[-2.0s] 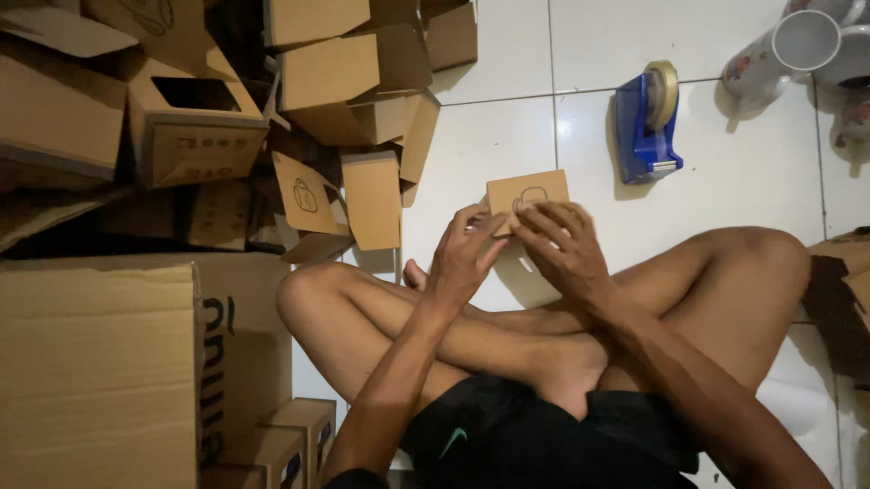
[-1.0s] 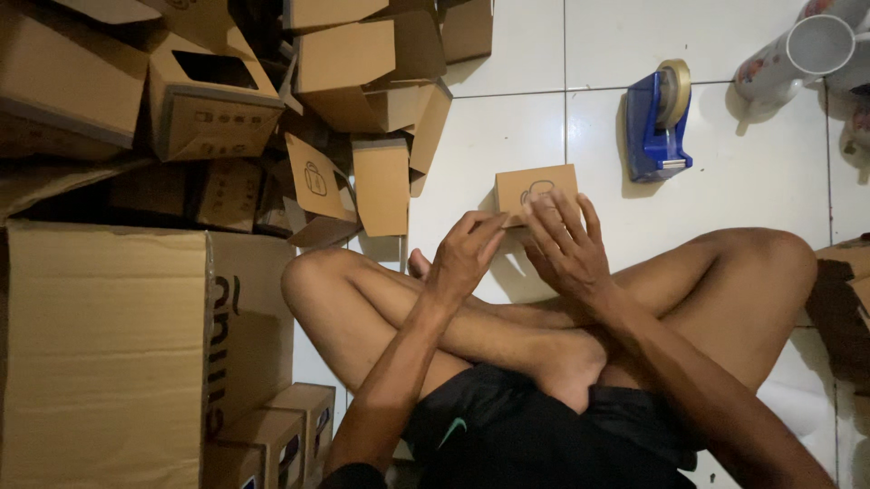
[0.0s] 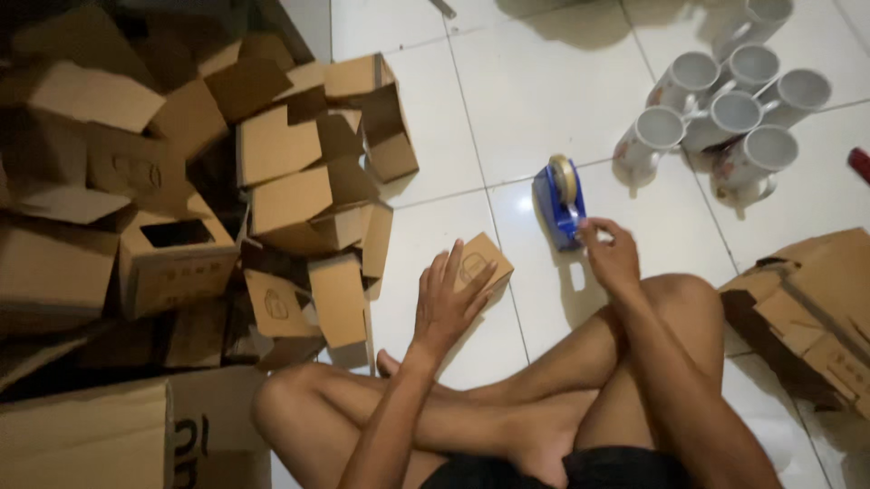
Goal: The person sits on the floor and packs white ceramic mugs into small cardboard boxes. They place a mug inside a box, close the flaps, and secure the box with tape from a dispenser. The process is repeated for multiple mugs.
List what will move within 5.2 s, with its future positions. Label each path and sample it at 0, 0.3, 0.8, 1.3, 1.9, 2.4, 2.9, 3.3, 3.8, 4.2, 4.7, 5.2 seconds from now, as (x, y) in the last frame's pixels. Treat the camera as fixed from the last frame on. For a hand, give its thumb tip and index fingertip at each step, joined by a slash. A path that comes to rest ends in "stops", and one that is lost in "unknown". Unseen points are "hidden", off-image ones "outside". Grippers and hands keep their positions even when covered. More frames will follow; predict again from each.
left hand: (490, 293)/(493, 266) (494, 288)/(495, 262) (495, 286)/(493, 262) (495, 286)/(491, 262) (496, 286)/(492, 263) (494, 284)/(489, 263) (481, 284)/(479, 268) (485, 283)/(481, 268) (485, 288)/(479, 269) (483, 291)/(479, 268) (484, 281)/(480, 279) (483, 283)/(475, 285)
right hand: (583, 223)/(586, 220) (578, 219)/(579, 221) (580, 216)/(582, 215) (596, 236)/(622, 224) (592, 249)/(611, 235) (589, 246)/(593, 249) (583, 246)/(586, 251) (583, 254)/(589, 252) (502, 283)/(503, 282) (487, 284)/(489, 284) (487, 282)/(488, 282) (491, 290)/(504, 265)

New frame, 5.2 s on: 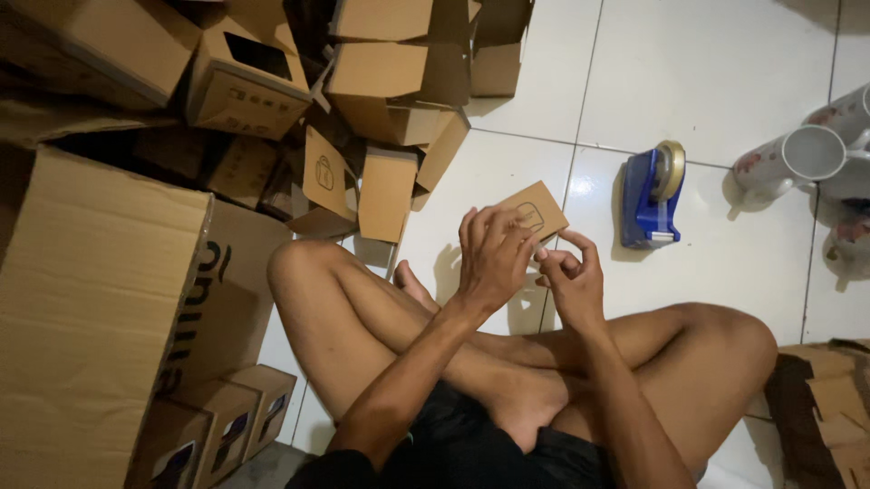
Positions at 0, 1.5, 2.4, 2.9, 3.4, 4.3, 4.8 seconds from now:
left hand: (538, 240)/(528, 239) (535, 235)/(529, 232) (533, 227)/(528, 225) (524, 235)/(520, 231) (523, 239)/(519, 233) (523, 234)/(518, 232) (524, 240)/(506, 197)
right hand: (541, 251)/(564, 232) (542, 243)/(565, 242) (553, 234)/(571, 209) (530, 254)/(543, 214) (525, 248)/(541, 223) stops

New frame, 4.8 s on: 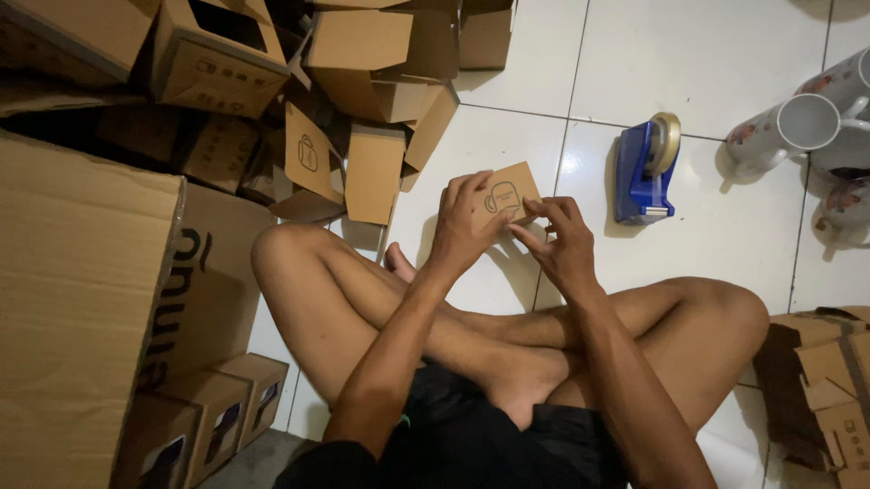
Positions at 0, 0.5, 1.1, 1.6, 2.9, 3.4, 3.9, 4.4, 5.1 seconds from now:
small cardboard mug box: (503, 197) (500, 207) (493, 224) (494, 226) (210, 328) (230, 311) (243, 333) stops
left hand: (510, 218)/(490, 174) (506, 206)/(499, 180) (462, 250)/(437, 220) (496, 245)/(469, 217) (253, 340)/(203, 313) (262, 309)/(227, 275) (281, 320)/(277, 296) (278, 338)/(277, 308) (269, 340)/(271, 315)
right hand: (509, 229)/(529, 203) (504, 238)/(524, 218) (500, 257)/(520, 190) (485, 288)/(519, 254) (498, 261)/(498, 249) (481, 281)/(487, 268) (485, 285)/(490, 270) (488, 283)/(494, 269) (498, 270)/(494, 261)

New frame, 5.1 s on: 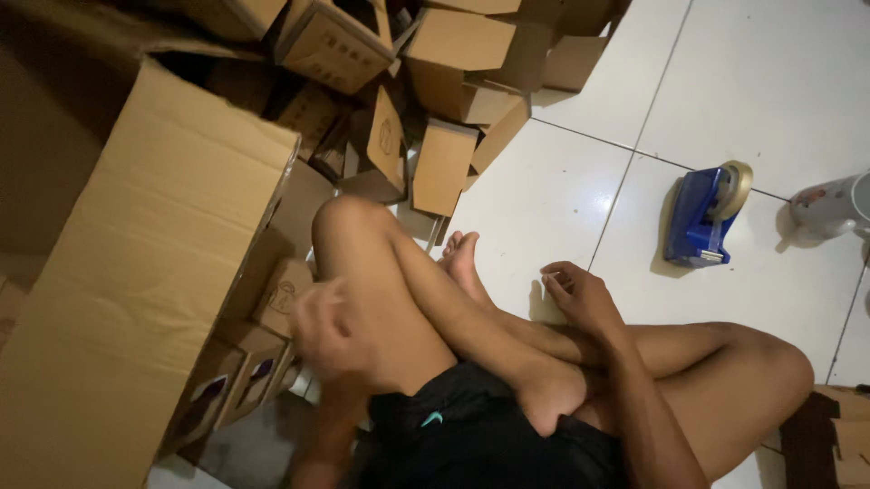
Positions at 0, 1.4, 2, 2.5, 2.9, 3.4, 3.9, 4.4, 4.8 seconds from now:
small cardboard mug box: (443, 170) (576, 256) (561, 252) (542, 241) (543, 241) (553, 243) (554, 252) (560, 255) (560, 243)
white floral ceramic mug: (835, 208) (835, 208) (835, 208) (835, 208) (835, 208) (835, 208) (835, 208) (835, 208) (854, 205)
left hand: (338, 301)/(340, 278) (542, 250)/(533, 197) (579, 274)/(564, 215) (544, 248)/(518, 197) (516, 228)/(516, 214) (507, 229)/(508, 206) (531, 247)/(521, 252) (531, 244)/(516, 267) (532, 234)/(508, 234)
right hand: (548, 281)/(544, 273) (648, 253)/(646, 255) (583, 267)/(602, 242) (591, 254)/(576, 272) (591, 259)/(582, 275) (607, 250)/(637, 244) (595, 258)/(595, 266) (788, 248)/(790, 245) (832, 218)/(823, 225)

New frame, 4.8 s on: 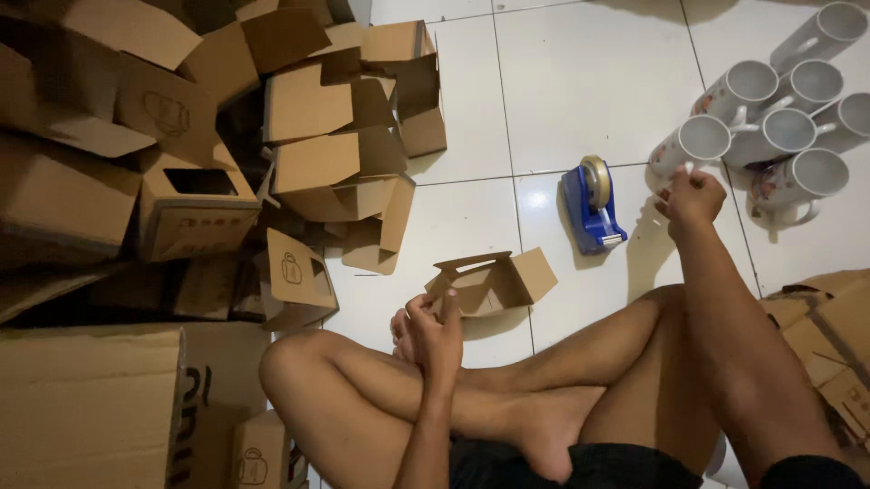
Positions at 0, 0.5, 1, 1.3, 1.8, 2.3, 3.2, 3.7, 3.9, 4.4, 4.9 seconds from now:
white floral ceramic mug: (691, 148) (692, 201) (482, 289) (489, 289) (483, 288) (482, 293) (482, 293) (482, 293) (482, 293) hidden hidden
left hand: (451, 293)/(434, 300) (438, 293)/(428, 283) (446, 296)/(443, 287) (447, 298)/(441, 284) (442, 300)/(432, 292) (427, 297)/(418, 285) (430, 294)/(421, 280) (461, 298)/(458, 287) (460, 300)/(437, 276) (451, 284)/(446, 254) (448, 302)/(457, 268)
right hand: (681, 164)/(680, 172) (733, 229)/(722, 252) (514, 311)/(511, 307) (521, 313)/(516, 302) (505, 300)/(523, 313) (526, 278)/(524, 270) (500, 294)/(512, 304) (534, 280)/(536, 267) (500, 290)/(521, 264) (506, 272)/(510, 244) (509, 317)/(503, 262)

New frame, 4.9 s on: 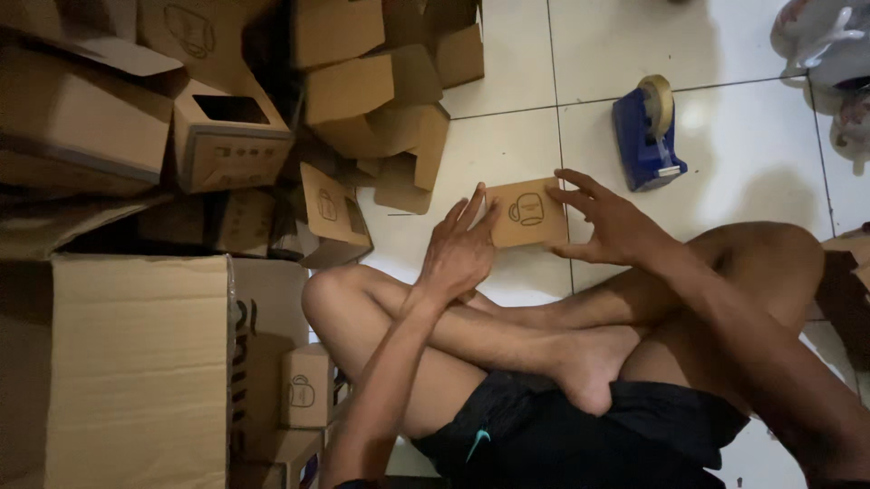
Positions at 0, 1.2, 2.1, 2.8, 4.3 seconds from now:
small cardboard mug box: (526, 213) (524, 211) (527, 197) stops
left hand: (488, 236)/(499, 201) (500, 247)/(517, 216) (517, 234)/(537, 211) (527, 227)/(554, 204) (525, 223)/(552, 197)
right hand: (553, 251)/(548, 194) (541, 245)/(524, 217) (556, 222)/(548, 223) (667, 158)/(670, 162) (632, 183)/(640, 182)

